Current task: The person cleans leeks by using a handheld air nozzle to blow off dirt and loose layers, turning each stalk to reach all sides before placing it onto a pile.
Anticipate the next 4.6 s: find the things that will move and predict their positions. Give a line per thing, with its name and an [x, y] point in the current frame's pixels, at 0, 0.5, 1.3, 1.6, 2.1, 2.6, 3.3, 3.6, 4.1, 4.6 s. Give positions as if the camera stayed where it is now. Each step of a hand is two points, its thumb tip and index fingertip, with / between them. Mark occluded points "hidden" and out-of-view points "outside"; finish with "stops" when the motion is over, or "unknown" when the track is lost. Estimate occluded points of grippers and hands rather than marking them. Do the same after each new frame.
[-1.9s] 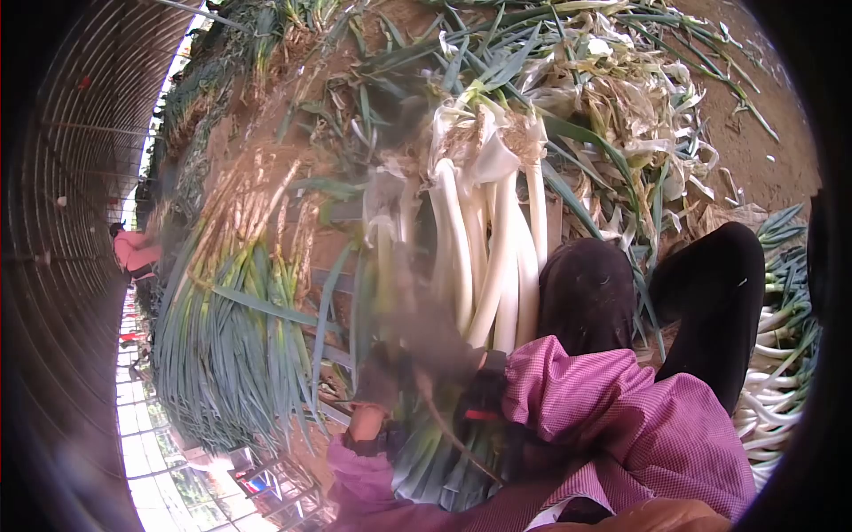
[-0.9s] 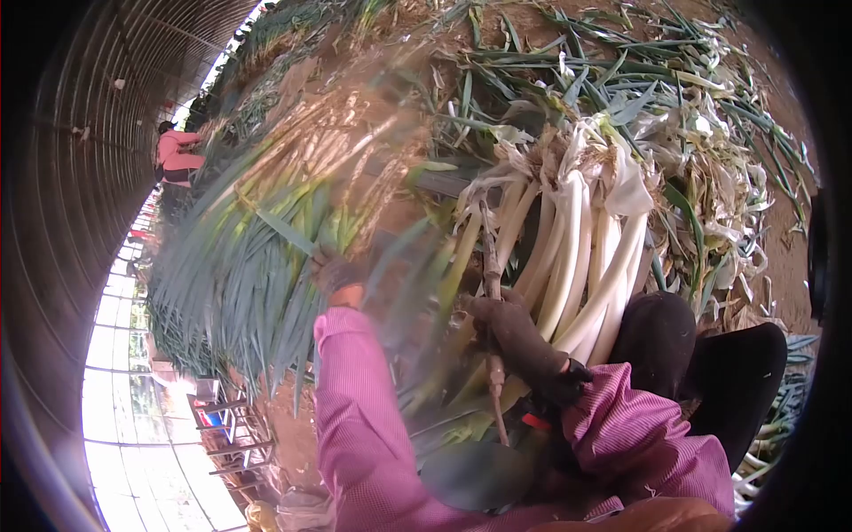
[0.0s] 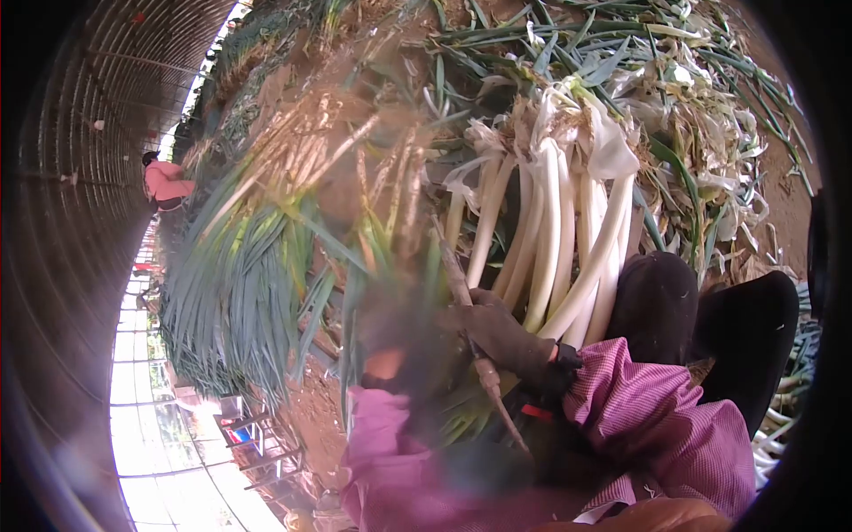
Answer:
handheld air nozzle: [463, 303] [455, 316] [455, 326] [456, 324] [457, 328] [459, 332] [457, 328] [463, 329] [461, 326] [460, 322]
small bunch of leeks: [389, 266] [386, 288] [422, 253] [439, 250] [436, 251] [440, 251] [455, 245] [459, 247] [458, 244] [449, 268]
left hand: [411, 304]/[387, 286] [344, 337]/[322, 326] [413, 269]/[397, 265] [428, 269]/[419, 268] [430, 288]/[416, 269] [431, 280]/[418, 262] [440, 281]/[427, 264] [442, 284]/[430, 267] [441, 284]/[430, 267] [443, 336]/[434, 323]
right hand: [447, 329]/[443, 323] [452, 344]/[443, 340] [448, 348]/[433, 343] [456, 344]/[440, 342] [453, 356]/[439, 352] [454, 354]/[444, 350] [450, 340]/[438, 337] [452, 341]/[443, 335] [457, 338]/[441, 334] [452, 332]/[434, 327]

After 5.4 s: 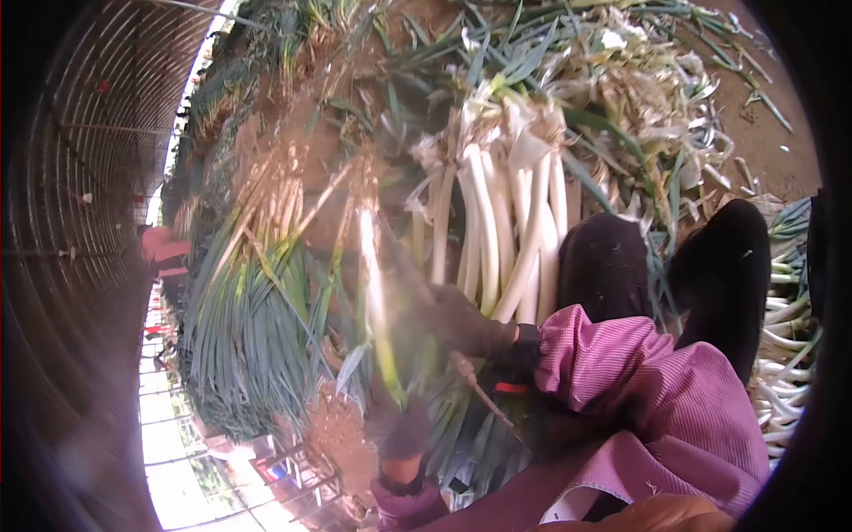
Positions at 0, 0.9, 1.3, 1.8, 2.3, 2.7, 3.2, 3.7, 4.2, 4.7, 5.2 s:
handheld air nozzle: [423, 299] [589, 293] [552, 334] [514, 383] [538, 355] [567, 345] [565, 353] [559, 336] [568, 322] [555, 329] [526, 355]
small bunch of leeks: [381, 332] [503, 298] [496, 344] [468, 332] [481, 361] [487, 376] [487, 375] [458, 385] [450, 378] [435, 342] hidden
leek with green leaves: hidden hidden hidden hidden hidden hidden hidden hidden [345, 380] [364, 274] [412, 316]
left hand: [416, 391]/[376, 370] [530, 341]/[508, 316] [522, 394]/[492, 382] [491, 372]/[471, 358] [512, 408]/[484, 385] [542, 412]/[523, 390] [532, 418]/[512, 397] [521, 428]/[504, 407] [507, 411]/[502, 385] [363, 288]/[356, 288] [419, 338]/[406, 313]
right hand: [420, 325]/[400, 312] [565, 328]/[553, 322] [519, 374]/[511, 357] [493, 421]/[497, 374] [510, 399]/[512, 385] [544, 373]/[544, 371] [543, 372]/[546, 374] [538, 354]/[536, 360] [551, 341]/[548, 342] [542, 353]/[549, 365] [507, 378]/[512, 380]

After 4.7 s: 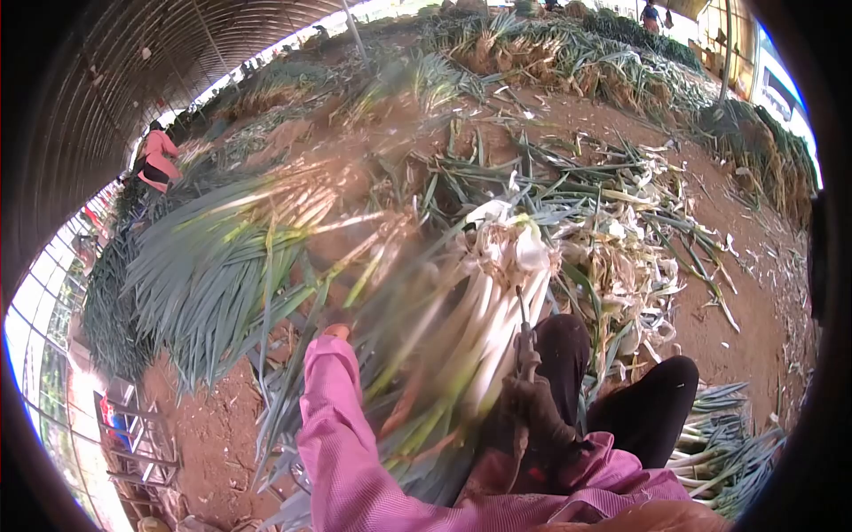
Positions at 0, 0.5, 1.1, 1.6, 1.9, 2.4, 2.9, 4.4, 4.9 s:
handheld air nozzle: [526, 366] [507, 371] [514, 399] [512, 368] [509, 365] [510, 335] [508, 330] [519, 358] [445, 370]
leek with green leaves: [353, 295] [436, 316] [482, 332] [481, 337] [484, 340] [476, 341] [478, 336] [443, 364] hidden
left hand: [346, 305]/[337, 303] [423, 339]/[422, 318] [470, 334]/[469, 314] [458, 366]/[451, 345] [453, 385]/[444, 365] [431, 392]/[425, 380] [427, 384]/[430, 385] [472, 513]/[488, 494] [347, 348]/[337, 342]
right hand: [511, 381]/[511, 393] [488, 384]/[488, 390] [495, 417]/[483, 415] [489, 381]/[486, 376] [486, 385]/[483, 368] [488, 364]/[488, 337] [485, 364]/[485, 333] [493, 377]/[496, 376] [427, 386]/[430, 389]

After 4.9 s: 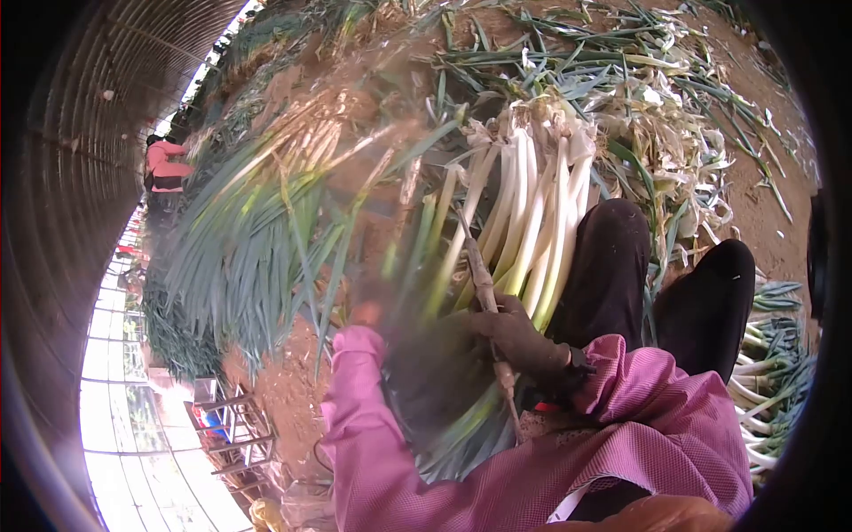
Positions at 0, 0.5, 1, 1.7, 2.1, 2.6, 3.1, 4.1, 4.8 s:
handheld air nozzle: [485, 293] [509, 292] [511, 295] [510, 304] [522, 324] [533, 325] [525, 321] [532, 272] [542, 243]
leek with green leaves: [393, 253] [393, 253] [393, 253] [415, 233] hidden hidden hidden hidden hidden
left hand: [387, 279]/[377, 276] [402, 289]/[393, 287] [346, 242]/[340, 235] [415, 275]/[403, 271] unknown
right hand: [466, 316]/[472, 318] [492, 323]/[485, 321] [495, 323]/[498, 326] [497, 328]/[493, 315] [507, 353]/[502, 341] [518, 350]/[505, 338] [506, 350]/[501, 331] [508, 293]/[503, 282] [523, 257]/[513, 256]

